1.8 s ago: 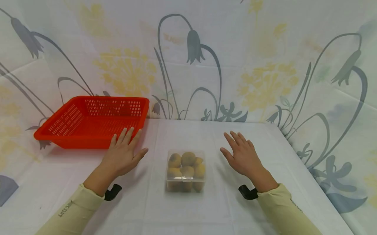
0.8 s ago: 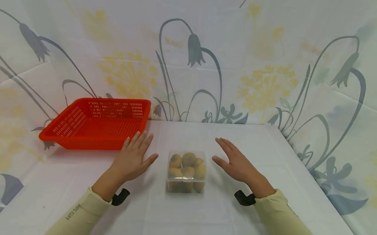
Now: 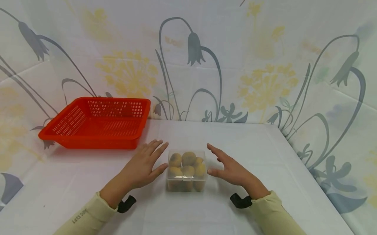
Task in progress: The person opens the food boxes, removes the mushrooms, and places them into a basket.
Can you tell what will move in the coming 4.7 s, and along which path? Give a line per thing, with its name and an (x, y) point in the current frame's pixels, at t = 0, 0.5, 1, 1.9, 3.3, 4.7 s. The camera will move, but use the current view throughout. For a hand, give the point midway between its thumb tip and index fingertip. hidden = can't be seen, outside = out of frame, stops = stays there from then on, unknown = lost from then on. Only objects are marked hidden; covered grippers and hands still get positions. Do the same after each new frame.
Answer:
clear plastic food box with hinged lid: (186, 171) (186, 171) (187, 171) (189, 170) (187, 163) (185, 162)
left hand: (170, 154) (178, 161) (185, 169) (191, 172) (190, 165) (174, 132)
right hand: (209, 157) (207, 163) (204, 167) (200, 165) (196, 157) (197, 157)

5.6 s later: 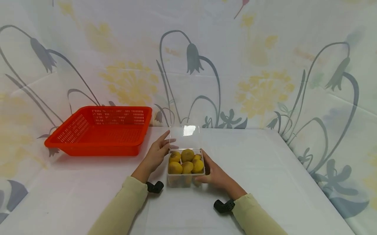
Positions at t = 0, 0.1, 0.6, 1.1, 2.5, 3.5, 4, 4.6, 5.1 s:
left hand: (172, 136) (172, 137) (173, 138) (171, 138) (179, 165) (180, 165) (180, 164) (180, 161) (179, 155)

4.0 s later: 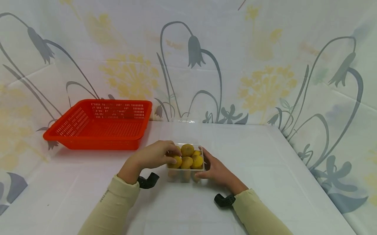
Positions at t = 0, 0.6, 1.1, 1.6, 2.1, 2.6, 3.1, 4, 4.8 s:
yellow mushroom: (176, 162) (174, 162) (173, 158) (170, 150) (160, 134) (147, 123) (134, 119) (127, 124) (131, 135)
left hand: (181, 159) (181, 157) (180, 150) (171, 141) (157, 128) (143, 119) (131, 117) (128, 124) (130, 128)

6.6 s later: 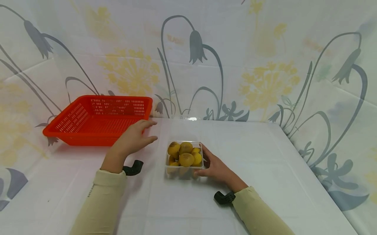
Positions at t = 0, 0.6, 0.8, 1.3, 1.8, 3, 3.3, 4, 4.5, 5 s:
yellow mushroom: (174, 149) (174, 149) (174, 149) (174, 149) (174, 148) (172, 146) (170, 143) (160, 133) (149, 127) (137, 120)
left hand: (159, 131) (170, 138) (172, 139) (178, 144) (180, 148) (178, 145) (175, 142) (163, 131) (152, 125) (139, 117)

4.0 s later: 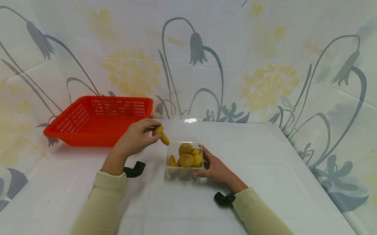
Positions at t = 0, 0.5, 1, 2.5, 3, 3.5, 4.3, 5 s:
yellow mushroom: (160, 134) (149, 128) (137, 120) (118, 125) stops
left hand: (164, 132) (152, 126) (140, 118) (120, 120) (121, 123) (124, 123) (144, 124) (162, 131)

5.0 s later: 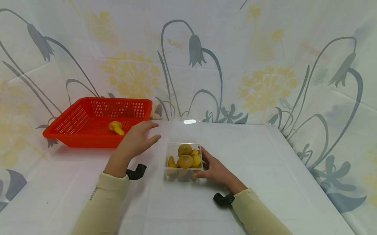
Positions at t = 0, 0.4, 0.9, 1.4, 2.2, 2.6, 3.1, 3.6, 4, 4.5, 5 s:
yellow mushroom: (186, 161) (186, 161) (186, 161) (186, 161) (186, 161) (186, 161) (186, 161) (185, 158) (182, 153) (176, 148) (167, 139)
left hand: (161, 131) (170, 138) (179, 146) (186, 154) (192, 161) (192, 163) (192, 162) (191, 160) (187, 154) (181, 147) (171, 135)

